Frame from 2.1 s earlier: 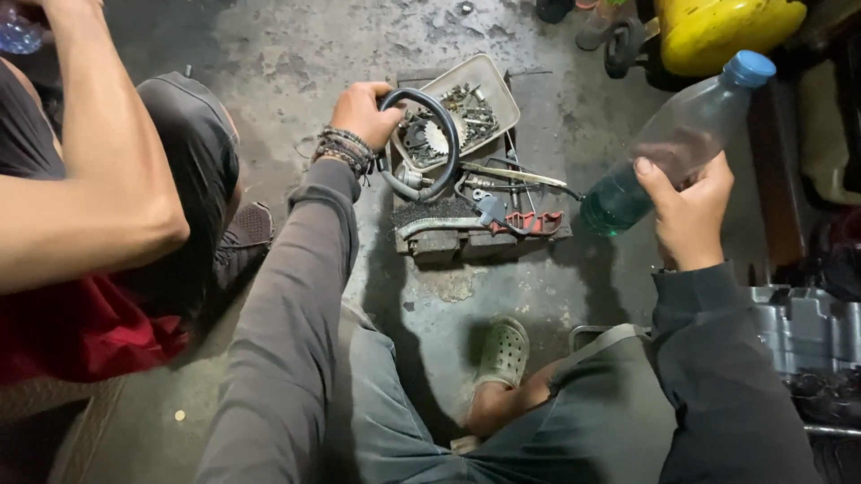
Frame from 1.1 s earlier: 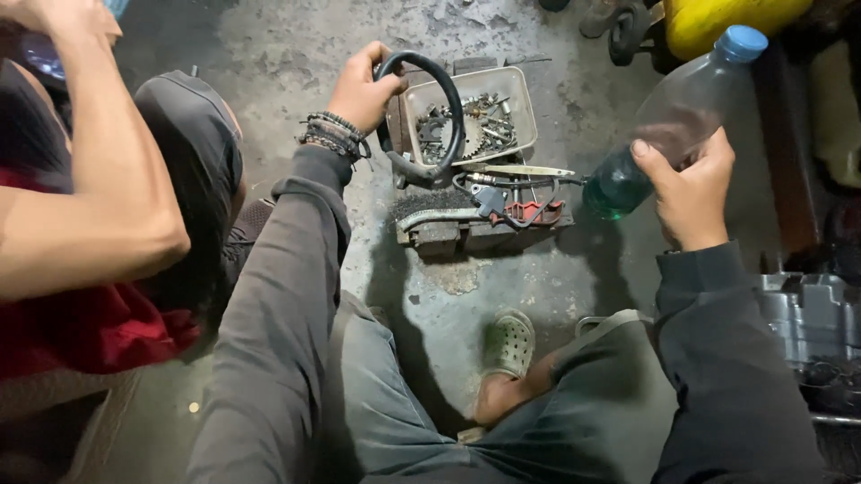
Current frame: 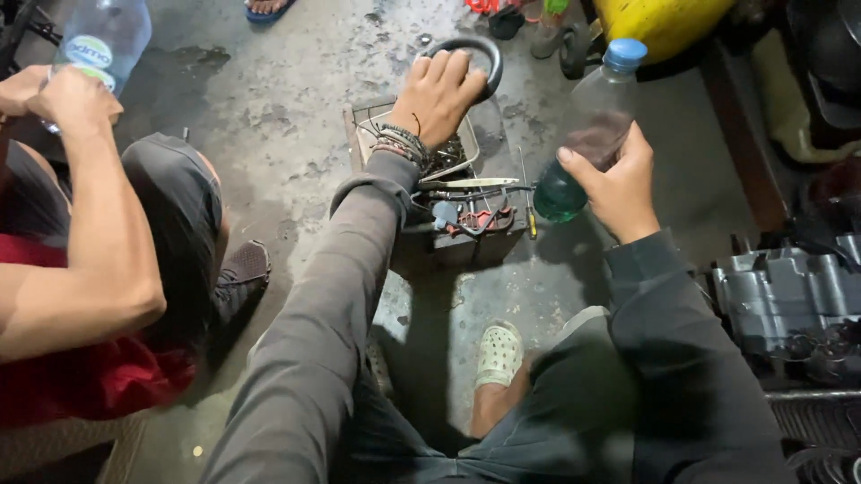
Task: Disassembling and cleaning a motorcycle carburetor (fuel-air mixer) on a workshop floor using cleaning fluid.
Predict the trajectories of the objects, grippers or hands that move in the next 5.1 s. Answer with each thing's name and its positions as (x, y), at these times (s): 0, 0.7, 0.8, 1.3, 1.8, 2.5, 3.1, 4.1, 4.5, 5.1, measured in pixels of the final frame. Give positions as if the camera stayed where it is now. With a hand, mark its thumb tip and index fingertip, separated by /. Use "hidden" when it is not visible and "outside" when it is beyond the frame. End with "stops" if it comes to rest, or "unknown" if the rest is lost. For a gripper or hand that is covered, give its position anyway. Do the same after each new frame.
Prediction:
clear blue-capped bottle of green fluid: (589, 134) (591, 135) (591, 135) (564, 150) (543, 167) (476, 157) (485, 157) stops
curved black rubber hose: (490, 51) (471, 128) (473, 126) (444, 120) stops
small metal engine part: hidden hidden hidden hidden (417, 158) (425, 153) (431, 154) stops
left hand: (459, 85)/(475, 76) (455, 154)/(470, 109) (462, 151)/(465, 105) (400, 114)/(419, 135) (419, 163)/(430, 134) (431, 148)/(432, 131) (422, 148)/(433, 131) (425, 152)/(434, 136) stops
right hand: (563, 150)/(586, 128) (567, 153)/(586, 127) (567, 152)/(587, 127) (539, 167)/(569, 136) (521, 183)/(541, 135) (470, 194)/(490, 143) (471, 189)/(502, 138) stops

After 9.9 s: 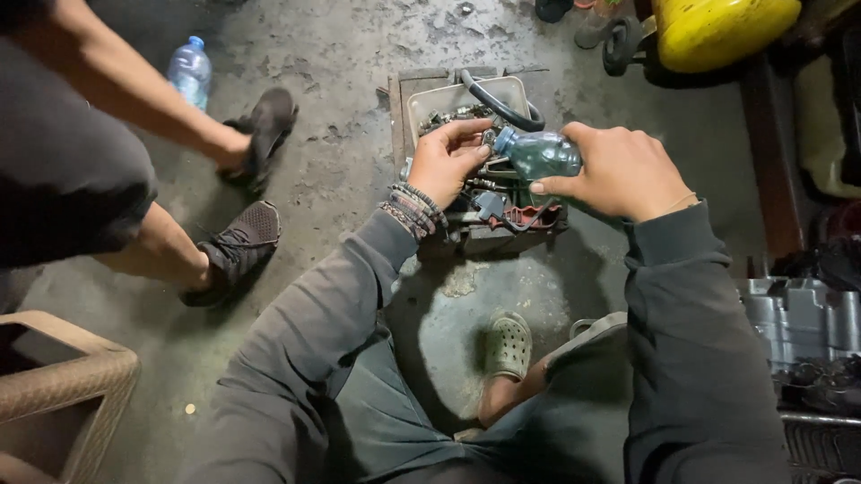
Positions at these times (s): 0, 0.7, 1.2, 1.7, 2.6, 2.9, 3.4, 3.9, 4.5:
clear blue-capped bottle of green fluid: (546, 155) (541, 150) (540, 150) (540, 149) (584, 116) (619, 83) (591, 108) (598, 100) (598, 100)
small metal engine part: (486, 138) (480, 132) (479, 133) (479, 135) (456, 116) (453, 118) (446, 118) (423, 124) (447, 136)
left hand: (489, 148)/(486, 116) (477, 130)/(475, 109) (479, 140)/(482, 109) (464, 140)/(477, 107) (456, 125)/(459, 99) (445, 101)/(449, 94) (442, 100)/(443, 95) (414, 106)/(419, 88) (443, 116)/(453, 111)
right hand: (534, 188)/(566, 137) (530, 186)/(563, 138) (529, 185)/(563, 135) (530, 183)/(561, 133) (557, 131)/(597, 86) (600, 71)/(650, 38) (566, 113)/(606, 76) (586, 168)/(624, 160) (524, 185)/(526, 174)

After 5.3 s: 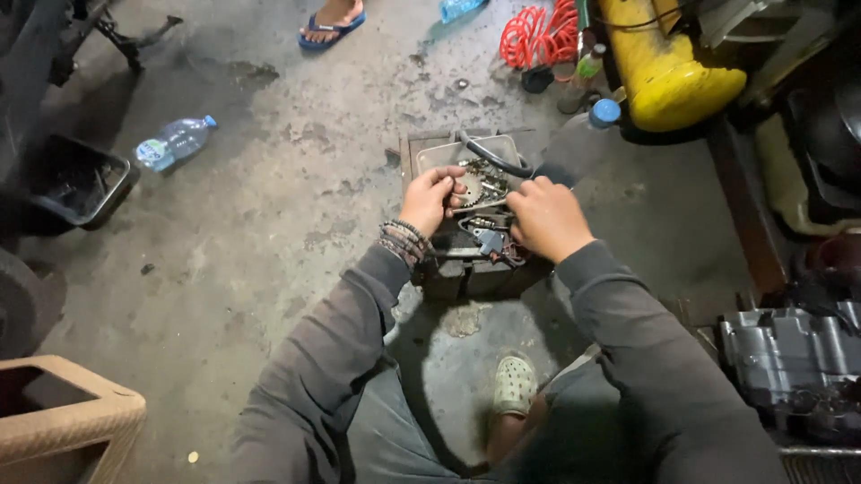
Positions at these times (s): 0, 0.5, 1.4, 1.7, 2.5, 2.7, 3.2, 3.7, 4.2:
worn pale cleaning toothbrush: (509, 215) (497, 185) (477, 178) (462, 181) (460, 174) (466, 169) (470, 175) (461, 186) (461, 195)
left hand: (450, 181)/(461, 172) (452, 163)/(472, 166) (430, 154)/(443, 174) (425, 146)/(465, 186) (422, 141)/(468, 171) (413, 139)/(461, 160) (411, 144)/(465, 163) (417, 146)/(464, 161) (420, 142)/(472, 156)
right hand: (517, 229)/(520, 210) (505, 183)/(510, 180) (477, 183)/(497, 190) (468, 183)/(486, 189) (463, 180)/(485, 199) (467, 175)/(489, 187) (470, 178)/(496, 188) (463, 188)/(484, 194) (459, 190)/(479, 201)

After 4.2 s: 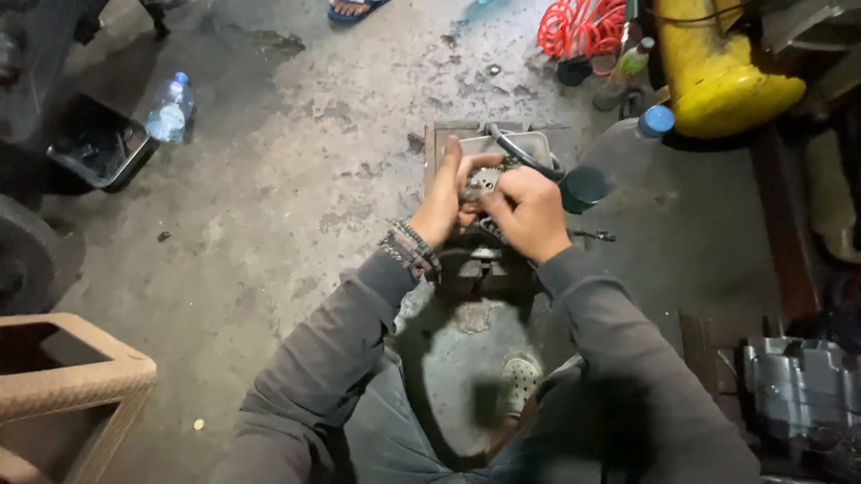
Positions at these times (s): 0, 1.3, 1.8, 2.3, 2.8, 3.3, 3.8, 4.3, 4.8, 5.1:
small metal engine part: (470, 195) (481, 176) (493, 179) (484, 183) (483, 190) (481, 189) (478, 186) (482, 185) stops
worn pale cleaning toothbrush: (484, 196) (494, 175) (504, 179) (498, 180) (502, 188) (510, 177) (515, 171) (505, 174) (496, 176) (505, 171)
left hand: (446, 139)/(500, 156) (481, 185)/(487, 113) (476, 189)/(489, 124) (469, 200)/(488, 138) (473, 197)/(489, 135) (475, 200)/(480, 133) (479, 200)/(481, 124) (475, 195)/(478, 124) (477, 190)/(473, 115) (479, 193)/(472, 116)
right hand: (482, 191)/(503, 204) (493, 181)/(517, 198) (499, 183)/(525, 205) (492, 185)/(510, 208) (495, 197)/(524, 213) (510, 181)/(529, 212) (519, 167)/(538, 195) (507, 177)/(533, 197) (503, 183)/(518, 204) (507, 178)/(528, 196)

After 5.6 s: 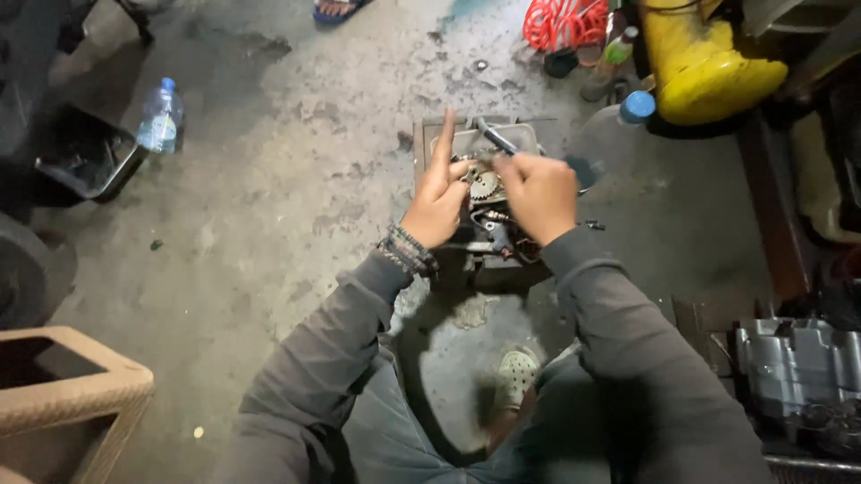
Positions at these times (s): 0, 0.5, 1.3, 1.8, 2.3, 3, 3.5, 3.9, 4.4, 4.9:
small metal engine part: (465, 171) (453, 189) (462, 191) (455, 196) (477, 199) (491, 168) (495, 189) (497, 193) (495, 192) (503, 196)
worn pale cleaning toothbrush: (492, 163) (472, 205) (490, 187) (496, 175) (496, 192) (528, 152) (513, 177) (514, 181) (506, 182) (524, 176)
left hand: (459, 186)/(448, 107) (425, 129)/(467, 135) (451, 148)/(482, 168) (438, 139)/(480, 148) (482, 165)/(500, 152) (482, 179)/(493, 171) (491, 198)/(479, 202) (489, 205)/(479, 203) (480, 205)/(474, 201) (490, 199)/(489, 211)
right hand: (498, 163)/(519, 185) (471, 200)/(503, 209) (486, 185)/(508, 198) (479, 198)/(501, 200) (477, 212)/(478, 204) (510, 172)/(513, 175) (500, 181)/(494, 200) (496, 189)/(500, 207) (506, 194)/(526, 209) (511, 184)/(525, 217)

